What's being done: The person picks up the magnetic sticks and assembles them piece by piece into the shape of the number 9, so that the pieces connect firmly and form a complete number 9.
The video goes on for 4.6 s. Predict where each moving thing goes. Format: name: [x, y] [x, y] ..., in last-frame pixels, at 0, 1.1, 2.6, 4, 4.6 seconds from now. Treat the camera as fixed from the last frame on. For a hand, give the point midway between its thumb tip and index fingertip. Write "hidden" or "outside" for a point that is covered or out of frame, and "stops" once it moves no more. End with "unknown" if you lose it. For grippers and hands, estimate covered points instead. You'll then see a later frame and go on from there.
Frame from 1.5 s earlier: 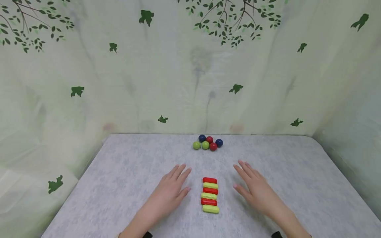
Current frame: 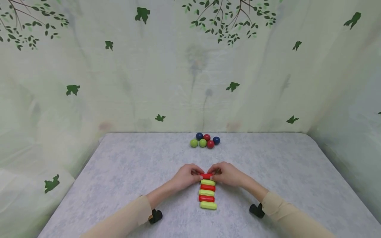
red magnetic stick: [207, 177] [203, 157] [203, 155] stops
red magnetic ball: [210, 144] [210, 144] [211, 145] [213, 153] [214, 153]
left hand: [198, 176] [196, 157] [196, 155] [196, 155] [194, 152]
right hand: [203, 177] [200, 158] [203, 145] [206, 153] [206, 153]

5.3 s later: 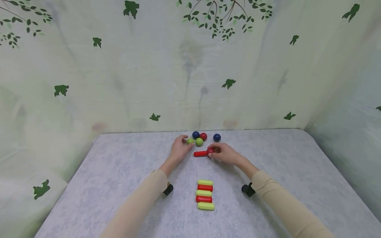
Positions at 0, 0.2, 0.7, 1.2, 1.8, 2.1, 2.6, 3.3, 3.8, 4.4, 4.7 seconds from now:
green magnetic ball: [190, 141] [190, 141] [189, 143] [189, 148] [190, 153] stops
yellow-green magnetic stick: [205, 182] [205, 182] [205, 182] [205, 182] [205, 182] [205, 182] [205, 182] [205, 182] [206, 183] [203, 177] [198, 171]
left hand: [185, 141] [185, 140] [185, 142] [185, 148] [186, 152] [186, 153] [187, 152] [200, 177] [202, 182] [198, 177] [194, 170]

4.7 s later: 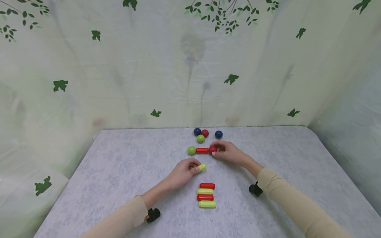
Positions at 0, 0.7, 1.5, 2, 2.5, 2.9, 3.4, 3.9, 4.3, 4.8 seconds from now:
yellow-green magnetic stick: [199, 169] [191, 161] stops
green magnetic ball: [201, 139] [201, 139] [201, 139] [201, 139] [201, 139] [201, 139] [200, 139] [194, 137] [183, 141] [185, 160]
left hand: [195, 167] [185, 158] [182, 155] [184, 142] [192, 137] [196, 136] [196, 137] [189, 136] [178, 140] [180, 159]

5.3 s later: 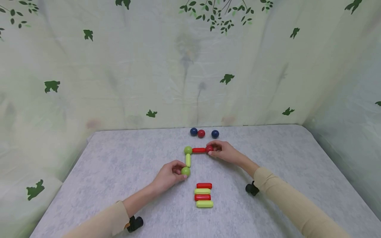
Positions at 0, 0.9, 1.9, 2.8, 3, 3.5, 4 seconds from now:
red magnetic stick: [204, 186] [204, 186] [204, 186] [204, 186] [204, 186] [203, 185] [203, 176]
right hand: [202, 150] [202, 149] [202, 149] [206, 153] [200, 168] [198, 186] [198, 178]

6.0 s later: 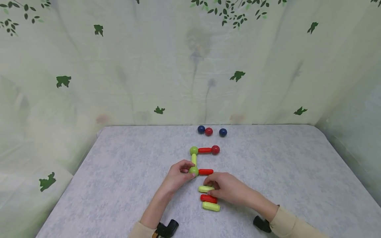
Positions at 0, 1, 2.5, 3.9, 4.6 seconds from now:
yellow-green magnetic stick: [207, 189] [220, 166] [217, 160] stops
blue magnetic ball: [223, 132] [223, 132] [223, 132] [224, 134] [228, 142]
right hand: [200, 190] [214, 166] [212, 159] [216, 134] [220, 142]

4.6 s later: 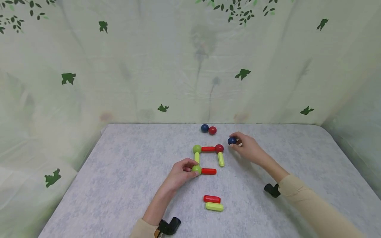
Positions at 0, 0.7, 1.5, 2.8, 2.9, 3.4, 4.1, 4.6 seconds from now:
blue magnetic ball: [232, 141] [227, 165] [221, 171] stops
right hand: [224, 141] [219, 166] [214, 172] [215, 158] [215, 158] [214, 159] [217, 163] [215, 179]

